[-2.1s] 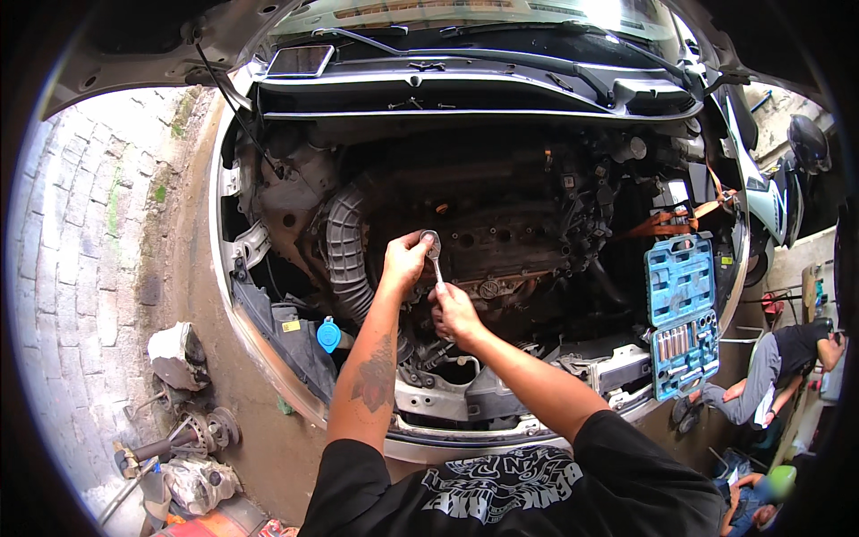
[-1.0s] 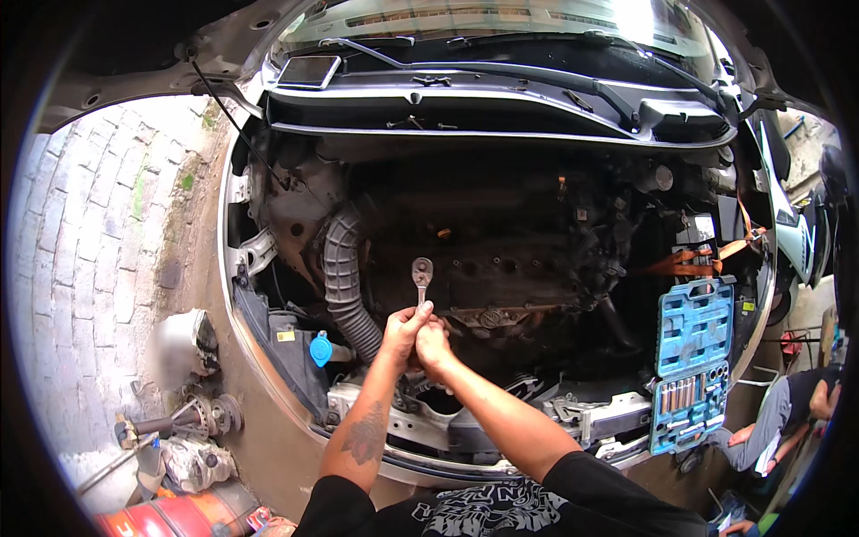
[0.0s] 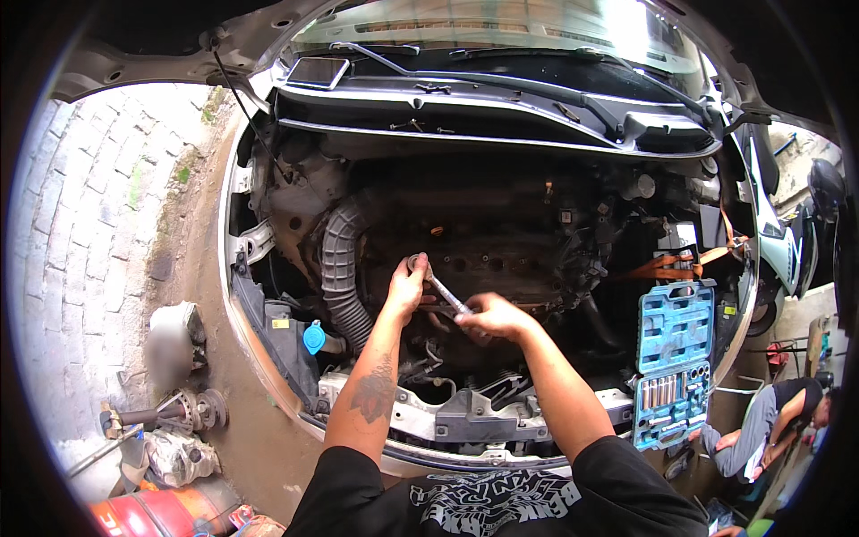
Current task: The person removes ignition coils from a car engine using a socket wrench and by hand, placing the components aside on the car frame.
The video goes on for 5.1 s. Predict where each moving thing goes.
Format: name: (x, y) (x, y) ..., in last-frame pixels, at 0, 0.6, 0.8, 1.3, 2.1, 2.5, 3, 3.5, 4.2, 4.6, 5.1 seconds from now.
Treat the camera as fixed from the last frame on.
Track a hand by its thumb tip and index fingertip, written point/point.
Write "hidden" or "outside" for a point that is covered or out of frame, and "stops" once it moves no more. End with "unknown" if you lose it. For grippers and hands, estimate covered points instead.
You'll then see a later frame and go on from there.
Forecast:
chrome ratchet wrench: (448, 295) (438, 316) (457, 311) (451, 307) (481, 307) (473, 299) (484, 306) (491, 308) (438, 264) (445, 280) (514, 304)
left hand: (423, 254)/(425, 264) (425, 248)/(427, 253) (446, 246)/(450, 251) (466, 256)/(456, 258) (464, 248)/(455, 253) (458, 235)/(460, 251) (498, 225)/(490, 252) (512, 244)/(500, 254) (504, 257)/(499, 249) (506, 257)/(497, 249) (507, 242)/(504, 260)
right hand: (455, 318)/(462, 316) (439, 347)/(446, 343) (456, 343)/(463, 338) (441, 326)/(442, 335) (471, 318)/(488, 339) (476, 323)/(490, 317) (475, 341)/(482, 338) (478, 331)/(483, 335) (423, 253)/(411, 260) (428, 262)/(424, 282) (509, 317)/(515, 336)

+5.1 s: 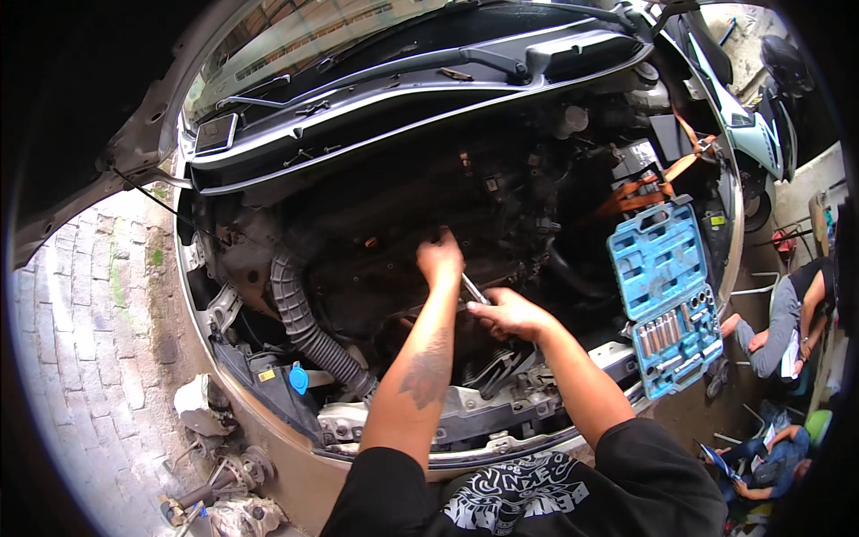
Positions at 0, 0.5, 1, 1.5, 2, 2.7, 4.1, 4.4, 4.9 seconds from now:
chrome ratchet wrench: (472, 289) (457, 293) (474, 296) (480, 297) (420, 253) (436, 273) (518, 273) (508, 255) (533, 239)
left hand: (447, 227)/(452, 246) (450, 224)/(448, 240) (476, 212)/(472, 237) (487, 220)/(481, 240) (494, 234)/(486, 230) (495, 220)/(482, 226) (457, 305)/(451, 286) (493, 254)/(491, 226) (486, 245)/(483, 234)
right hand: (469, 305)/(482, 321) (455, 317)/(464, 322) (466, 318)/(473, 324) (470, 315)/(475, 328) (402, 254)/(391, 260) (403, 257)/(405, 270) (501, 269)/(518, 237) (520, 251)/(510, 219) (497, 250)/(489, 223)

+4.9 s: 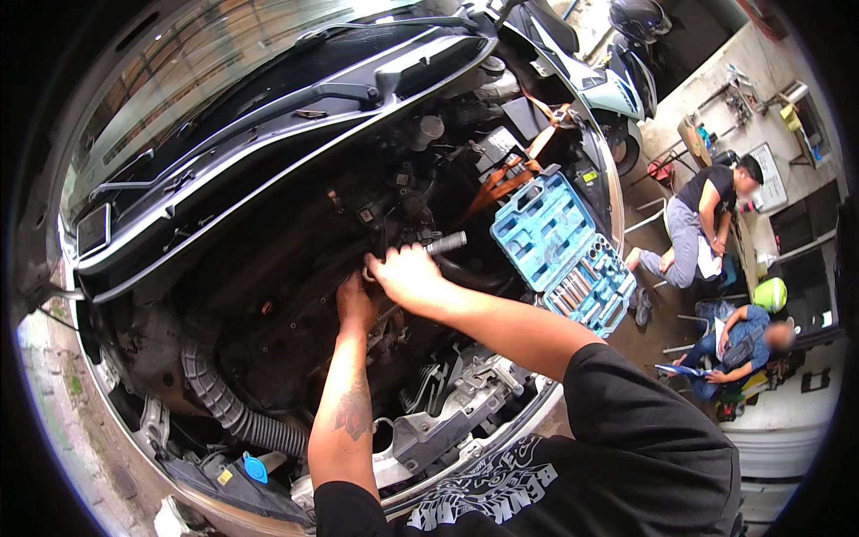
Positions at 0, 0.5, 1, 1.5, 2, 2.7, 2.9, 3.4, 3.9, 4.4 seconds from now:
chrome ratchet wrench: (419, 254) (419, 273) (393, 284) (449, 256) (585, 256) hidden hidden hidden hidden (599, 282)
left hand: (375, 274)/(369, 264) (376, 278)/(372, 268) (366, 280)/(366, 270) (370, 278)/(364, 270) (370, 279)/(359, 266) (374, 329)/(352, 318) (359, 432)/(344, 433) (375, 426)/(370, 433) (374, 426)/(369, 432) (365, 431)/(358, 437)
right hand: (388, 276)/(372, 253) (383, 279)/(379, 261) (367, 269)/(384, 283) (435, 268)/(430, 254) (582, 270)/(571, 263) (445, 264)/(439, 251) (369, 258)/(402, 261) (377, 241)/(400, 240) (386, 246)/(399, 221) (621, 289)/(627, 277)

